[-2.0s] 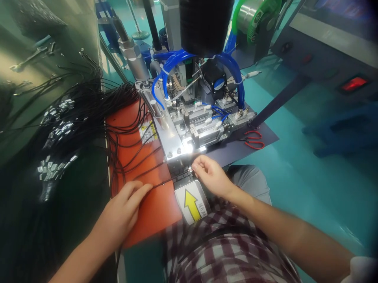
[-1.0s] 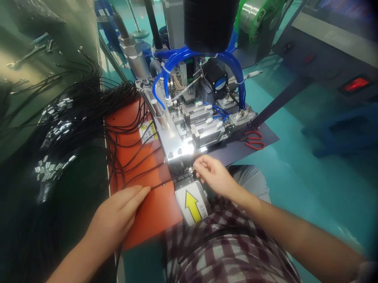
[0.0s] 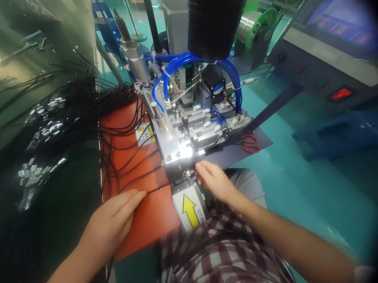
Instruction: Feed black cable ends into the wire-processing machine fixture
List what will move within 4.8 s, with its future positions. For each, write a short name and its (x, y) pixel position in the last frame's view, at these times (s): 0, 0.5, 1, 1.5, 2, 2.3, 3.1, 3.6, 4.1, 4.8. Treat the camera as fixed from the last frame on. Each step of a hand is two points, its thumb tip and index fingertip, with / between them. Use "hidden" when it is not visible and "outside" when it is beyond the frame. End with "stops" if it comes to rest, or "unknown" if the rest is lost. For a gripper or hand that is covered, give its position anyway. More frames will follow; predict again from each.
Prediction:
thin black cable: (158, 189) (158, 189) (159, 189) (157, 190) (150, 173) (151, 172) (152, 173) hidden hidden hidden
thin black cable: hidden hidden hidden hidden hidden hidden (143, 229) (185, 222) (191, 197) (186, 202)
left hand: (129, 209)/(145, 195) (129, 207)/(145, 194) (130, 207)/(144, 195) (129, 205)/(145, 195) (130, 182)/(141, 178) (145, 184)/(145, 175) (140, 179)/(141, 177) (171, 235)/(173, 237) (189, 203)/(194, 201) (184, 208)/(189, 211)
right hand: (197, 165)/(200, 178) (199, 163)/(202, 177) (195, 168)/(199, 178) (216, 187)/(222, 199) (215, 204)/(223, 214) (202, 234)/(212, 240) outside (206, 227)/(206, 219) (206, 198)/(202, 186) (192, 195)/(191, 203)

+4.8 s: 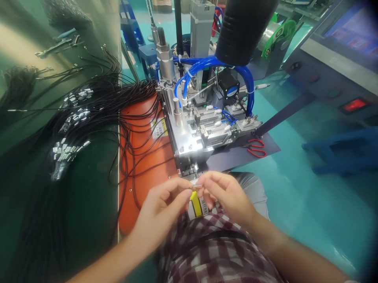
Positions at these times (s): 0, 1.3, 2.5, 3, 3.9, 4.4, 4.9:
thin black cable: (195, 187) (192, 188) (187, 182) (188, 184) (188, 185) stops
left hand: (193, 192)/(196, 196) (192, 190)/(195, 196) (185, 181)/(183, 189) (188, 183)/(186, 189) (188, 183)/(187, 192) stops
right hand: (201, 181)/(199, 189) (195, 188)/(198, 192) (193, 180)/(193, 185) (191, 185)/(194, 192) (191, 185)/(192, 190) (186, 188)/(191, 189) (191, 189)/(192, 192)

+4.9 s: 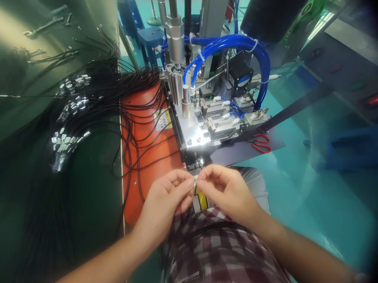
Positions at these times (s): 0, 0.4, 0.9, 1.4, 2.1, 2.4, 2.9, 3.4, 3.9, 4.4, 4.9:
thin black cable: (195, 182) (194, 181) (195, 180) (195, 181) (194, 180) (193, 180) (193, 183) (193, 181) (196, 182) (197, 180) (206, 168)
left hand: (195, 177)/(193, 187) (194, 177)/(189, 191) (194, 177)/(191, 190) (195, 177)/(192, 189) (193, 178)/(189, 191) (192, 178)/(188, 193) (192, 181)/(190, 191) (192, 181)/(190, 190) (194, 180)/(191, 194) (200, 183)/(197, 190) (199, 172)/(203, 173)
right hand: (199, 184)/(200, 187) (199, 181)/(200, 185) (196, 184)/(200, 185) (197, 183)/(200, 183) (197, 182)/(198, 185) (196, 183)/(198, 186) (195, 184)/(199, 189) (194, 185)/(198, 187) (202, 176)/(205, 188) (203, 179)/(210, 191) (211, 161)/(219, 169)

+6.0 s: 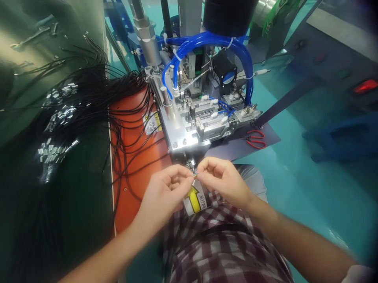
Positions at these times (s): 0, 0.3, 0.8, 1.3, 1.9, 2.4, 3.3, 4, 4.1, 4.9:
thin black cable: (194, 176) (192, 173) (192, 169) (189, 163) stops
left hand: (197, 176)/(193, 183) (193, 173)/(191, 180) (191, 172)/(191, 172) (183, 170)/(189, 166) (181, 172)/(189, 164) (180, 173)/(189, 163) (180, 175)/(189, 164) (177, 173)/(189, 164) stops
right hand: (196, 176)/(201, 178) (195, 175)/(199, 178) (194, 165)/(199, 170) (197, 160)/(201, 164) stops

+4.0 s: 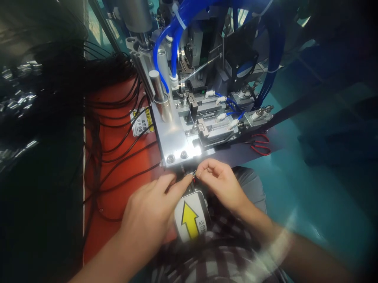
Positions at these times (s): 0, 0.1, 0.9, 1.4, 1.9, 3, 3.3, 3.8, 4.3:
left hand: (172, 192)/(187, 177) (175, 191)/(186, 179) (175, 190)/(187, 180) (176, 190)/(187, 180) (178, 191)/(187, 180) (169, 191)/(180, 183) (169, 191)/(181, 182) (167, 190)/(184, 177) (168, 191)/(186, 179)

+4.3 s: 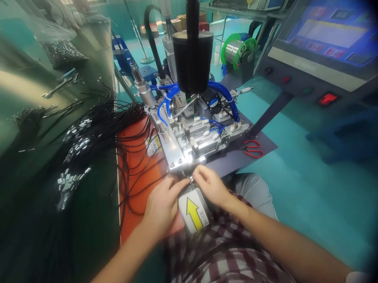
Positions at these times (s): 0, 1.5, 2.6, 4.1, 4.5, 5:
thin black cable: (191, 180) (171, 191) (159, 176) hidden hidden hidden
thin black cable: hidden hidden hidden (174, 235) (194, 196) (191, 200)
left hand: (175, 190)/(188, 182) (149, 203)/(164, 195) (156, 179)/(154, 172) (154, 242)/(167, 227) (193, 200)/(198, 200) (191, 206)/(192, 209)
right hand: (195, 174)/(199, 182) (209, 171)/(208, 179) (219, 222)/(226, 233) (201, 227)/(202, 226) (209, 196)/(206, 189) (193, 194)/(196, 200)

